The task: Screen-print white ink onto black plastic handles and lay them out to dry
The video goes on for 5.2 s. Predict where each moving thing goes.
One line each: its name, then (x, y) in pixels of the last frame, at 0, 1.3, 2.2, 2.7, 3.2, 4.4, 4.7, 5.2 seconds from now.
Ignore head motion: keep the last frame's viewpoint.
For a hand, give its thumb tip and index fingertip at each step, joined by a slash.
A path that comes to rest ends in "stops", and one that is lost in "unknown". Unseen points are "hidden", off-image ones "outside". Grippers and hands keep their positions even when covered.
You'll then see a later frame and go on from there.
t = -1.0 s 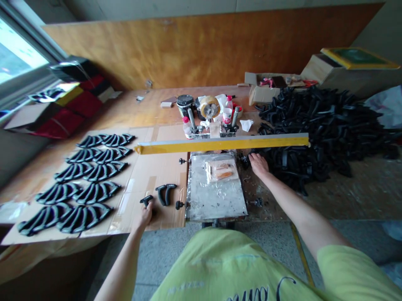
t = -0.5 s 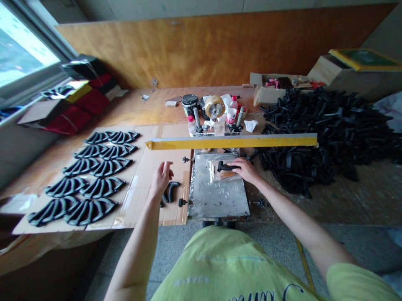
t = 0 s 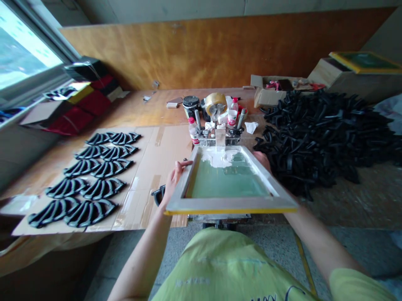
screen printing frame with yellow edge: (226, 179) (225, 187) (219, 147) (219, 147) (219, 147) (223, 187) stops
small squeegee: (220, 137) (219, 143) (217, 132) (217, 132) (217, 132) (217, 132) (217, 164) (217, 173)
black plastic handle: hidden hidden (183, 199) (169, 200) (156, 201) (151, 199) stops
black plastic handle: hidden hidden hidden (261, 173) (264, 181) hidden hidden hidden
left hand: (180, 163)/(191, 165) (188, 175)/(193, 173) (179, 191)/(183, 196) unknown
right hand: (249, 157)/(244, 163) (222, 146)/(218, 133) (238, 172)/(233, 172) (256, 168)/(261, 168) (261, 182)/(264, 176) (227, 149)/(224, 137) (222, 165)/(220, 166) (220, 172)/(218, 171)

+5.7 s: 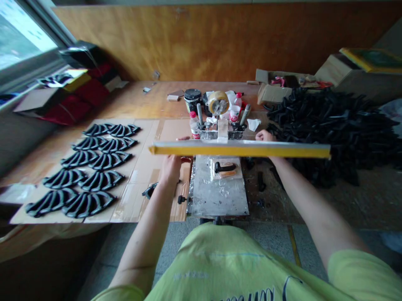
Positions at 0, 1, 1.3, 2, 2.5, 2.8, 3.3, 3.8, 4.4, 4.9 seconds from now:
screen printing frame with yellow edge: (237, 149) (236, 142) (236, 142) (226, 176) (223, 182) (223, 182) (223, 183) (238, 143) (241, 140) (241, 140)
small squeegee: (223, 130) (223, 130) (223, 130) (223, 130) (223, 148) (219, 172) (219, 160) (222, 128) stops
black plastic handle: (224, 168) (165, 195) (150, 201) (144, 199) stops
black plastic handle: (261, 181) (262, 180) (237, 162) hidden hidden hidden hidden (224, 168) (206, 177) (133, 213)

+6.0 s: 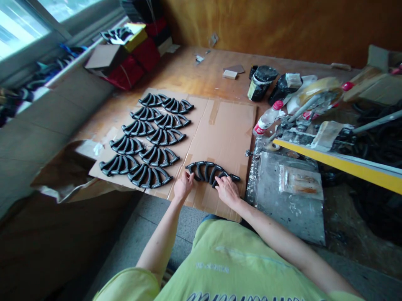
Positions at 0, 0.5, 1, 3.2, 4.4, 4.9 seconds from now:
black plastic handle: (231, 178) (232, 178) (231, 183) (236, 186) stops
black plastic handle: (215, 173) (219, 174) (218, 161) (231, 108) stops
black plastic handle: (209, 172) (211, 171) (212, 157) (227, 106) stops
black plastic handle: (203, 171) (205, 169) (205, 153) (223, 106) stops
black plastic handle: (197, 171) (198, 169) (198, 152) (218, 106) stops
black plastic handle: (191, 171) (191, 170) (191, 153) (213, 106) stops
left hand: (193, 175)/(190, 177) (218, 184)/(210, 173) (217, 166)/(210, 159) (223, 170)/(216, 165) (259, 180)/(256, 176) (316, 153)/(310, 154)
right hand: (217, 187)/(216, 179) (222, 186)/(218, 180) (234, 192)/(229, 185) (331, 212)/(320, 207) (307, 188)/(299, 183) (306, 191)/(298, 183)

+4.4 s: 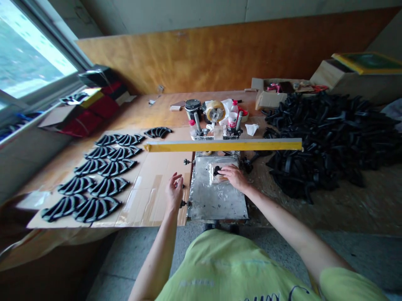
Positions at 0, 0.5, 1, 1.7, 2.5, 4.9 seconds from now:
screen printing frame with yellow edge: (223, 145) (227, 146) (224, 166) (222, 187) (222, 182) (221, 188)
small squeegee: (218, 132) (218, 132) (218, 132) (215, 174) (217, 143) (217, 143)
black plastic handle: (219, 171) (218, 172) hidden hidden hidden (168, 193)
left hand: (181, 178)/(182, 177) (174, 146)/(185, 148) unknown
right hand: (223, 175)/(217, 173) (222, 177)/(217, 174) (227, 151)/(224, 140) (222, 175)/(219, 177) (237, 141)/(236, 134) (232, 148)/(231, 136)

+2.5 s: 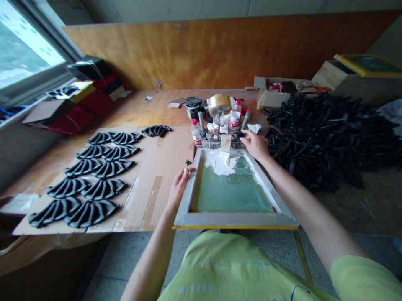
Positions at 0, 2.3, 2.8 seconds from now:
small squeegee: (225, 143) (225, 143) (222, 177)
left hand: (189, 170)/(194, 169) (199, 183)/(196, 177) (199, 184)/(197, 179)
right hand: (243, 142)/(242, 135) (238, 150)/(237, 138) (228, 179)/(226, 181)

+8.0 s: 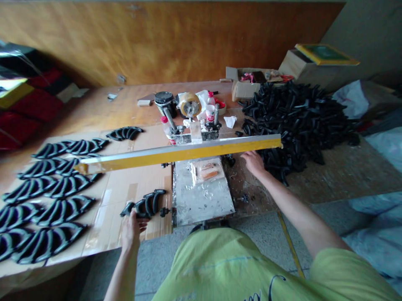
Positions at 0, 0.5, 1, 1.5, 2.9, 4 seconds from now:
screen printing frame with yellow edge: (185, 153) (185, 153) (201, 148) (204, 186) (217, 141) (200, 148)
black plastic handle: hidden (136, 215) (127, 215) stops
black plastic handle: hidden (239, 156) (201, 171) hidden (205, 170) (126, 222)
right hand: (237, 165)/(231, 163) (237, 158)/(235, 155) (201, 177)/(200, 173) (205, 149)/(200, 138) (223, 145)/(224, 141) (247, 160)/(247, 159)

